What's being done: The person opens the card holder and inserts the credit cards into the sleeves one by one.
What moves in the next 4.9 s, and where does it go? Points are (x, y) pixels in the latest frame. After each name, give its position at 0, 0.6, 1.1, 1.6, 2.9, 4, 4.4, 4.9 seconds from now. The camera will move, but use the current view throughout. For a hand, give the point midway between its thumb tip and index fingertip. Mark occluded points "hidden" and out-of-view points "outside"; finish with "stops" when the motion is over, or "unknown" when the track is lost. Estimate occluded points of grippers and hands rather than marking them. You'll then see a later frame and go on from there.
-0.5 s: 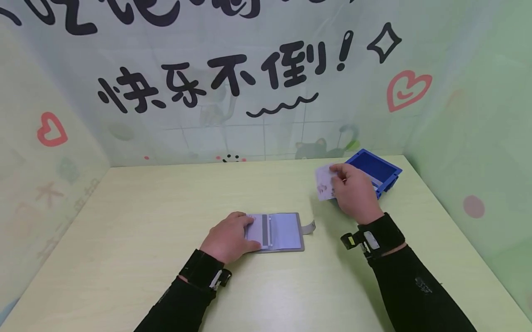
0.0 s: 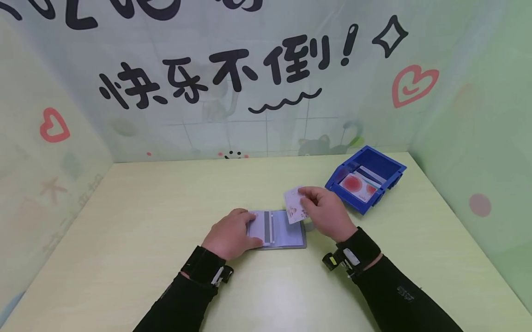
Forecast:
pale pink floral card: (296, 205) (284, 221) (283, 224) (281, 225) (265, 227) (262, 228) stops
right hand: (295, 194) (282, 208) (280, 211) (278, 213) (272, 229) (267, 229) (265, 230) (262, 231)

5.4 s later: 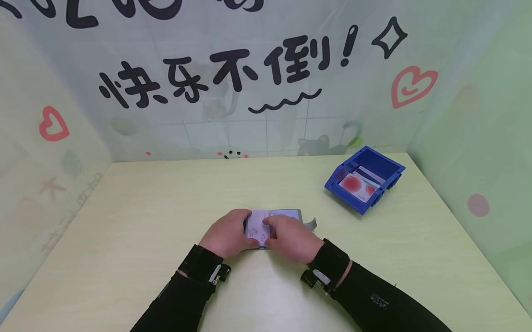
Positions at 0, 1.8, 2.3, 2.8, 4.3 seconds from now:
white card with red circles: (357, 187) (357, 187) hidden hidden (352, 173)
left hand: (253, 228) (255, 212) stops

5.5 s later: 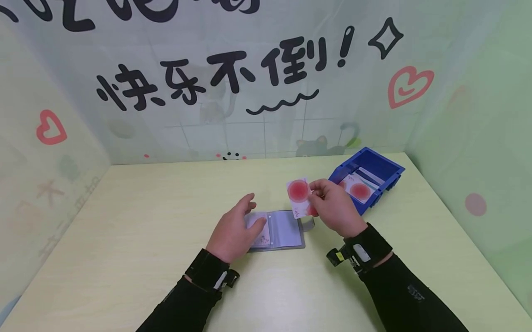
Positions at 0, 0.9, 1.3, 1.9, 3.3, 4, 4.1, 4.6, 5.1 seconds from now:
white card with red circles: (301, 198) (281, 213) (278, 214) (264, 217) (270, 226) (278, 227) (279, 227) (283, 227) (286, 228)
left hand: (257, 205) (268, 210) (265, 208) (253, 208) (262, 219) (268, 222) (269, 222) (272, 222) (277, 227)
right hand: (303, 192) (283, 206) (281, 208) (288, 208) (290, 218) stops

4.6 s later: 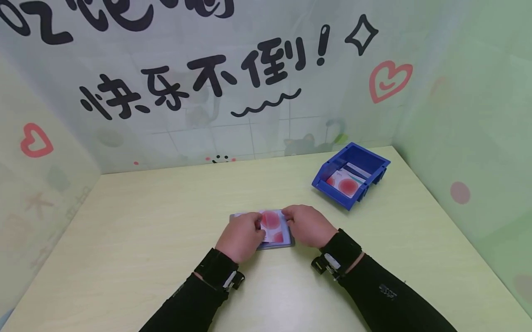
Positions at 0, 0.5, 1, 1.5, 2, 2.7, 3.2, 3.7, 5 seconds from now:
white card with red circles: (272, 226) (274, 227) (275, 227) (277, 225) (277, 224) (269, 213) (258, 215) (251, 221) (247, 227)
left hand: (261, 222) (266, 227) (268, 231) (277, 230) (276, 231) (267, 218) (253, 218) (244, 214) (239, 221)

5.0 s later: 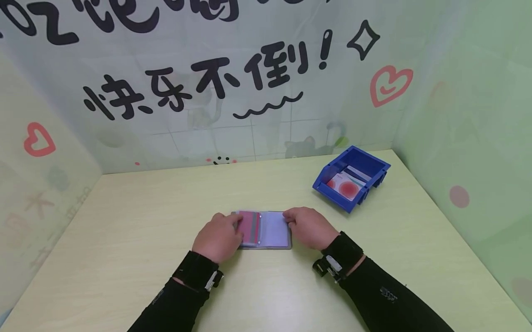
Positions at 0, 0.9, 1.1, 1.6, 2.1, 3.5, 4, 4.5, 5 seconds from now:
white card with red circles: (344, 186) (344, 186) (344, 186) (332, 183) (332, 182) (332, 183) (334, 183) (335, 182) (338, 181)
right hand: (281, 217) (328, 178) (335, 179) (339, 184) (338, 183) (339, 183) (341, 179) stops

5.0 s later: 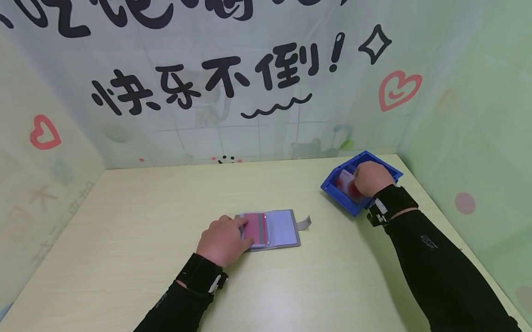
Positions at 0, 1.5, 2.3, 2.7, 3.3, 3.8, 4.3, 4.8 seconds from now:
white card with red circles: (348, 184) (279, 220) (274, 223) (268, 224) (260, 227) (255, 228) stops
right hand: (349, 180) (280, 207) (274, 211) (270, 214) (265, 218) (260, 220) (259, 223) (283, 211)

